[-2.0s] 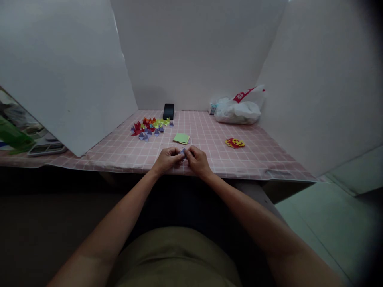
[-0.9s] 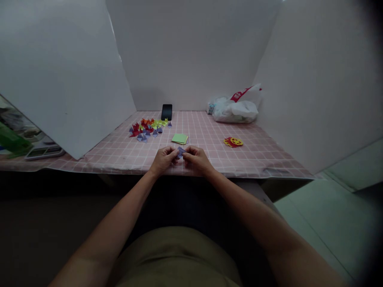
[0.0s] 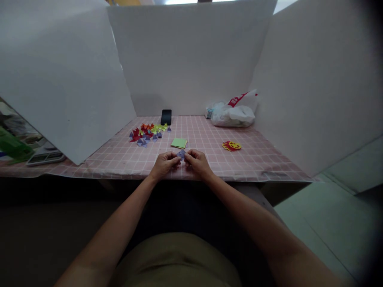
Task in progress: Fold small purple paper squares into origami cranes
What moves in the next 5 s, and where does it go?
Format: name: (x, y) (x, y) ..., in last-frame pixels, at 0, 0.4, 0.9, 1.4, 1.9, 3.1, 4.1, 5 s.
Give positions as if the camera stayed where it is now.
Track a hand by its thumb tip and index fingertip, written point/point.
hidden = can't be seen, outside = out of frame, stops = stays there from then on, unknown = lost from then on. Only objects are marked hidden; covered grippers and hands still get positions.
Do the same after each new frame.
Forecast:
left hand: (183, 158)/(178, 161) (179, 156)/(176, 159) (181, 158)/(177, 155) (180, 157)/(178, 158) (180, 157)/(178, 158) (180, 159)/(177, 161) (174, 153)/(173, 156) (180, 155)/(179, 158)

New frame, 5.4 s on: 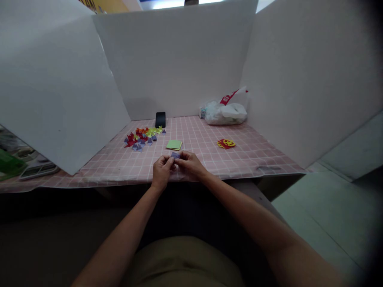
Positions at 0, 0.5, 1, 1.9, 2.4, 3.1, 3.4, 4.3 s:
right hand: (174, 161)/(175, 160) (176, 158)/(180, 162) (176, 158)/(180, 160) (177, 158)/(180, 161) (178, 155)/(179, 161) (176, 160)/(179, 162) stops

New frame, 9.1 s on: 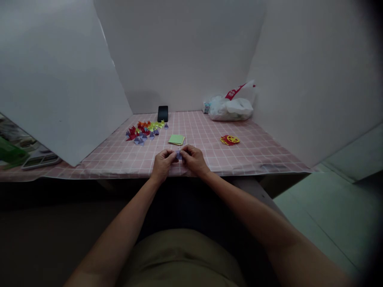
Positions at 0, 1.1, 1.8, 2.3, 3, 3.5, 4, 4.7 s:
left hand: (179, 153)/(177, 155) (178, 153)/(178, 155) (179, 153)/(177, 156) (179, 153)/(177, 156) (179, 155)/(174, 151) (177, 155)/(171, 151) (179, 157)/(174, 146) (177, 152)/(176, 153)

